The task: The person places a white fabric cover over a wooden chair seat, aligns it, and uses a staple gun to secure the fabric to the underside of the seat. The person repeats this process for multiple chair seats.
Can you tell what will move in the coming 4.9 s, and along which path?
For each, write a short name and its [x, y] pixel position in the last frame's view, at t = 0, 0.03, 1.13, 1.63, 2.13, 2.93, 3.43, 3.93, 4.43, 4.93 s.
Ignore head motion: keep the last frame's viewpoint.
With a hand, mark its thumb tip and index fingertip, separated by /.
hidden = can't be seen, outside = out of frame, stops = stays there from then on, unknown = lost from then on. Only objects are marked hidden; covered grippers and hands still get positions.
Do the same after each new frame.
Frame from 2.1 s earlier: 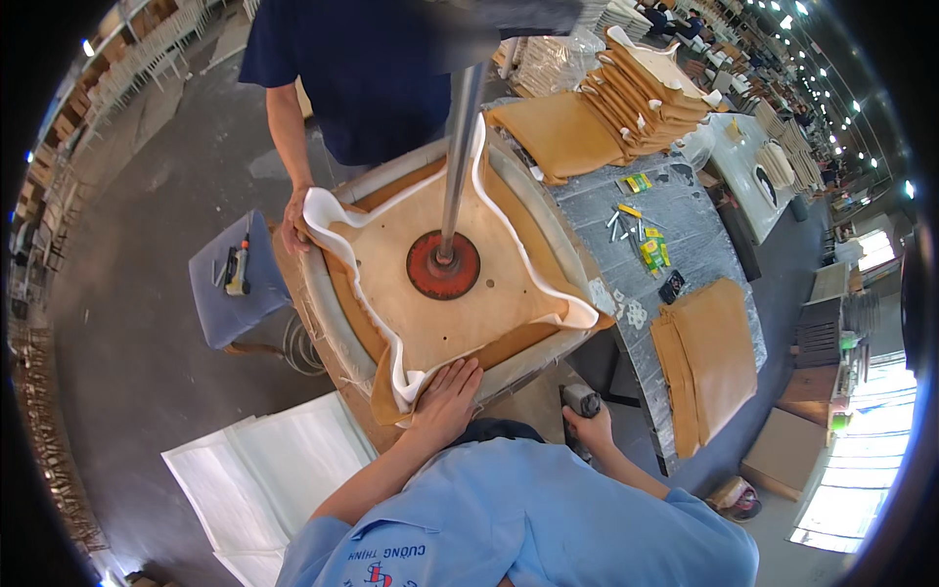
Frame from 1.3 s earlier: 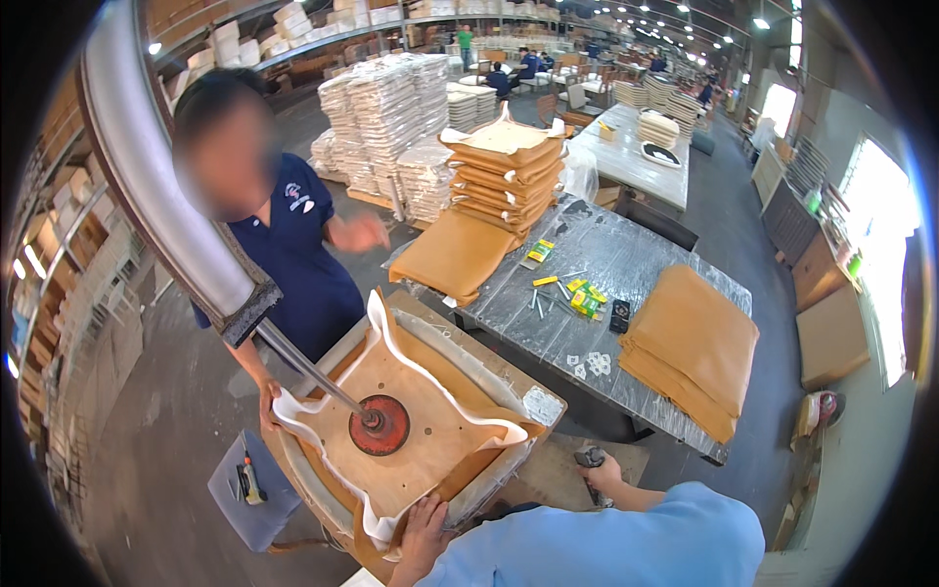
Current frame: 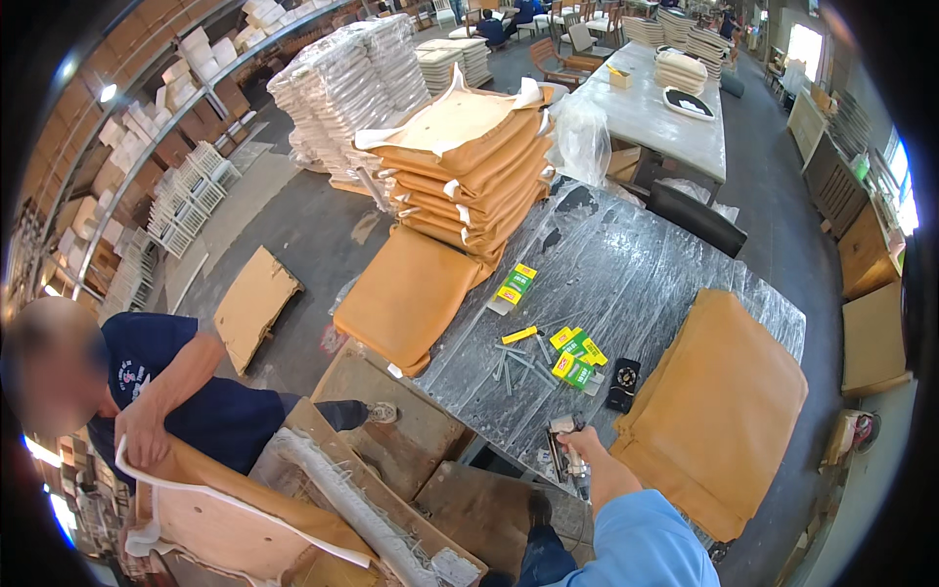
tan leather cover sheet: [722, 404] [722, 404] [723, 397] [728, 394] [730, 391] [794, 399] [848, 456] [669, 429] [713, 499] outside
square seat mold on a wooden turntable: [345, 528] [345, 528] [330, 545] [350, 549] [394, 548] outside outside outside outside hidden
left hand: outside/[439, 569] outside/[439, 568] outside/[428, 580] outside/[424, 573] outside/[423, 576] outside/[428, 577] outside outside outside outside
right hand: [552, 436]/[556, 429] [555, 433]/[560, 427] [645, 417]/[641, 404] [647, 413]/[641, 405] [643, 411]/[649, 402] [830, 429]/[825, 428] unknown

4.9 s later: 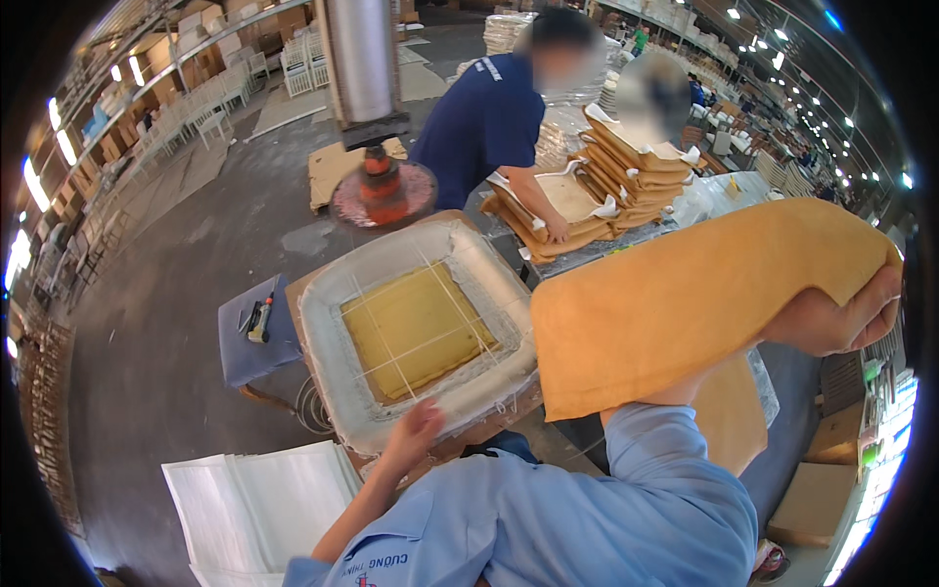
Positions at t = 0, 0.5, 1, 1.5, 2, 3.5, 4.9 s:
tan leather cover sheet: [697, 301] [563, 338] [405, 254] [318, 190] [373, 254] [422, 350] [409, 335]
left hand: [440, 422]/[434, 405] [360, 366]/[388, 355] [248, 202]/[267, 201] [199, 179]/[217, 178] [246, 289]/[265, 290] [344, 454]/[350, 452] [339, 461]/[330, 461]
right hand: [876, 263]/[866, 244] [817, 246]/[815, 245] [553, 109]/[553, 113] [505, 101]/[501, 106] [527, 184]/[527, 190] [566, 346]/[562, 352] [460, 431]/[453, 417]

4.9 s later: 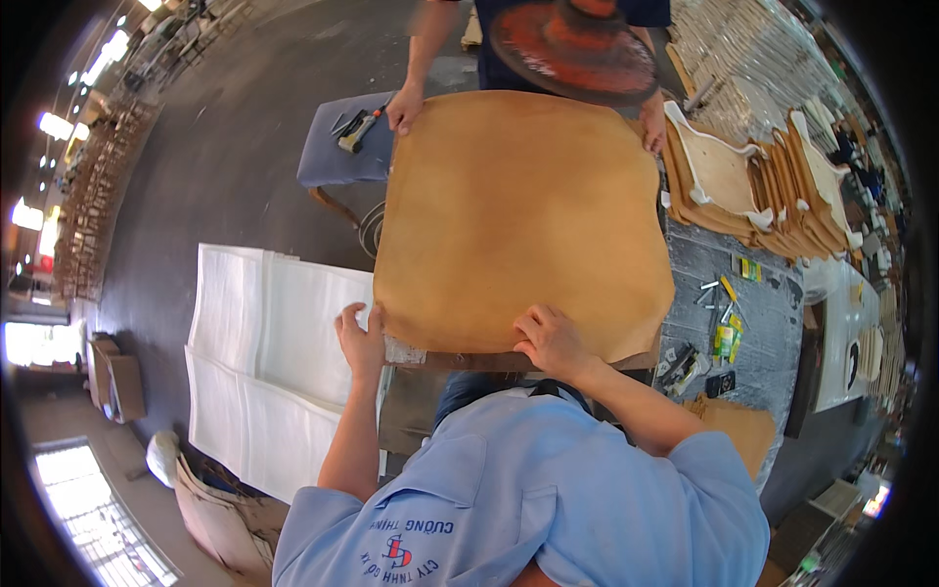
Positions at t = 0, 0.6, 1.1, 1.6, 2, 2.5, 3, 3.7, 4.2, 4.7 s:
tan leather cover sheet: [521, 220] [516, 217] [552, 200] [534, 189] [563, 195] [570, 194] [562, 184] [541, 213] [512, 212] [512, 212]
plywood chair seat with white padding: hidden [288, 449] [288, 449] [286, 447] [284, 441] [304, 435] [300, 430] [223, 443] [183, 423] [199, 360]
left hand: [376, 311]/[366, 307] [459, 338]/[441, 312] [359, 446]/[363, 462] [328, 463]/[333, 458] [337, 441]/[338, 436] [379, 442]/[344, 431] [351, 438]/[331, 423] [214, 456]/[205, 453] [162, 500]/[147, 487] [111, 383]/[91, 339]
right hand: [514, 349]/[516, 330] [537, 332]/[535, 317] [543, 318]/[541, 301] [521, 309]/[520, 290] [548, 317]/[553, 300] [570, 319]/[582, 303] [564, 323]/[578, 306] [552, 330]/[553, 314] [428, 262]/[428, 256] [335, 328]/[305, 312]

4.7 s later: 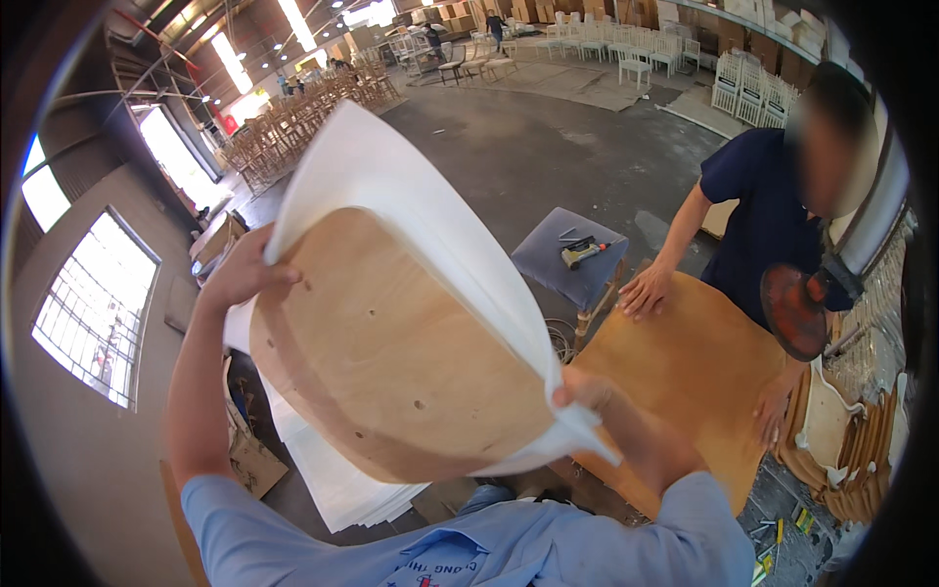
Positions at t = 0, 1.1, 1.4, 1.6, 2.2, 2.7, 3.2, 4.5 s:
plywood chair seat with white padding: [403, 338] [633, 308] [680, 350] [711, 357] [714, 371] [690, 395] stops
left hand: [303, 278]/[309, 228] [546, 322]/[562, 318] [563, 302]/[583, 300] [580, 298]/[599, 296] [579, 307]/[603, 308] [587, 351]/[594, 352] [579, 379]/[580, 370] [586, 393]/[572, 384]
right hand: [545, 400]/[511, 371] [682, 421]/[674, 413] [732, 463]/[719, 437] [765, 466]/[751, 434] [772, 462]/[761, 436] [732, 473]/[732, 466] [715, 477]/[716, 476] [715, 492]/[726, 495]

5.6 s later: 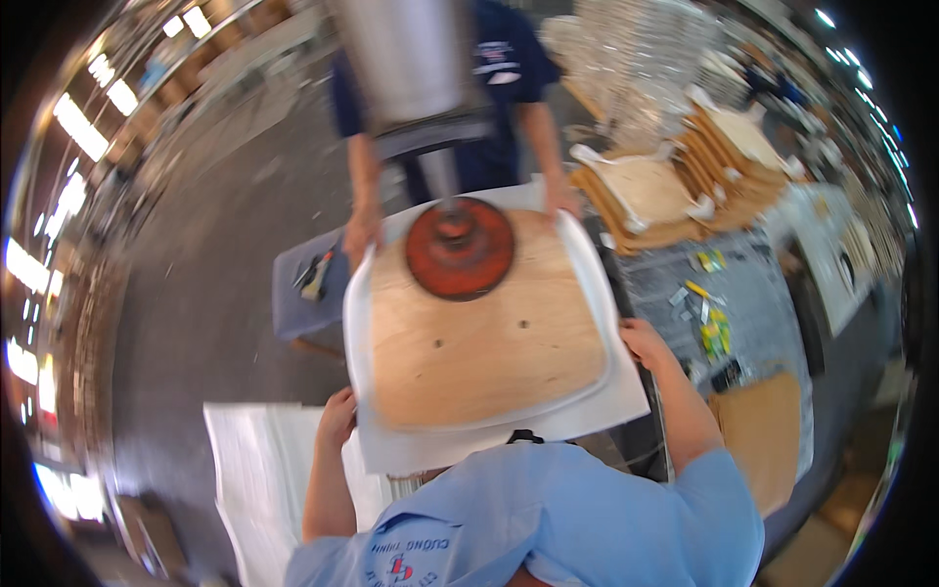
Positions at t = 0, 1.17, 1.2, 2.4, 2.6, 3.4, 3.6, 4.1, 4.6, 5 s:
tan leather cover sheet: [628, 338] [610, 316] [610, 319] [587, 274] [587, 274] [489, 424] [518, 424] [569, 394] stops
left hand: [360, 386]/[367, 386] [364, 383]/[374, 396] [365, 384]/[373, 397] [443, 381]/[437, 343] [445, 387]/[440, 350] [527, 453]/[535, 451] [581, 429]/[586, 428] [593, 386]/[609, 397] [591, 380]/[605, 395] [510, 439]/[519, 449]
right hand: [610, 328]/[607, 334] [603, 330]/[611, 340] [601, 331]/[611, 341] [518, 359]/[517, 326] [520, 368]/[518, 334] [622, 361]/[620, 351] [615, 372]/[615, 367] [600, 379]/[607, 399] [608, 390]/[610, 396] [606, 376]/[613, 395]

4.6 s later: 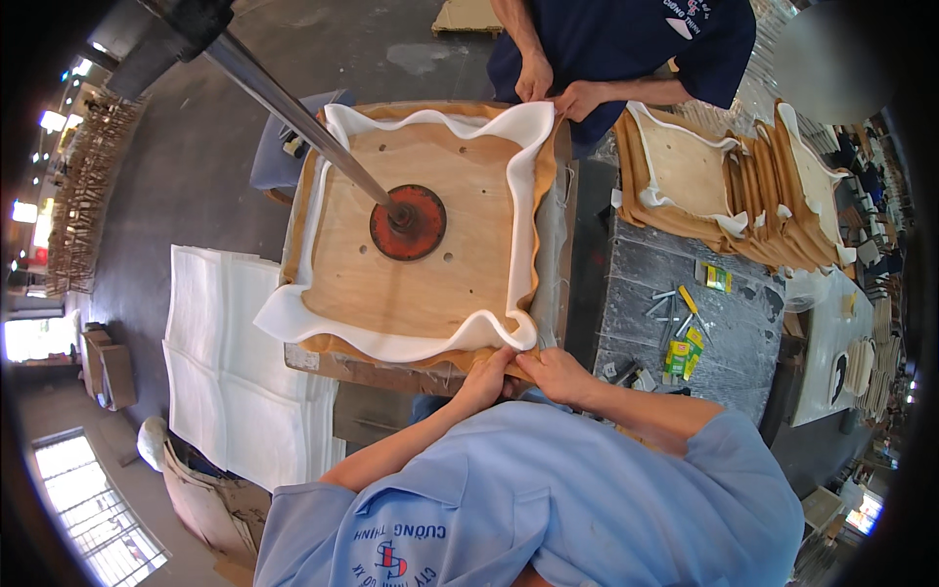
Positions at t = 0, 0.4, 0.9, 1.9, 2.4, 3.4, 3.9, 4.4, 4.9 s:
tan leather cover sheet: [462, 360] [461, 362] [344, 353] [316, 334] [311, 340] [381, 345] [374, 362] [389, 366] [439, 355]
left hand: [510, 345]/[521, 367] [400, 368]/[408, 382] [312, 312]/[305, 306] [307, 297]/[303, 313] [293, 287]/[296, 306] [364, 339]/[358, 326] [327, 328]/[325, 318] [321, 317]/[315, 309] [333, 355]/[352, 335]
right hand: [520, 365]/[525, 371] [528, 349]/[528, 371] [530, 369]/[525, 378] [305, 310]/[299, 322] [296, 297]/[296, 327] [391, 348]/[391, 343] [454, 372]/[454, 358] [488, 350]/[484, 344] [610, 369]/[613, 366]

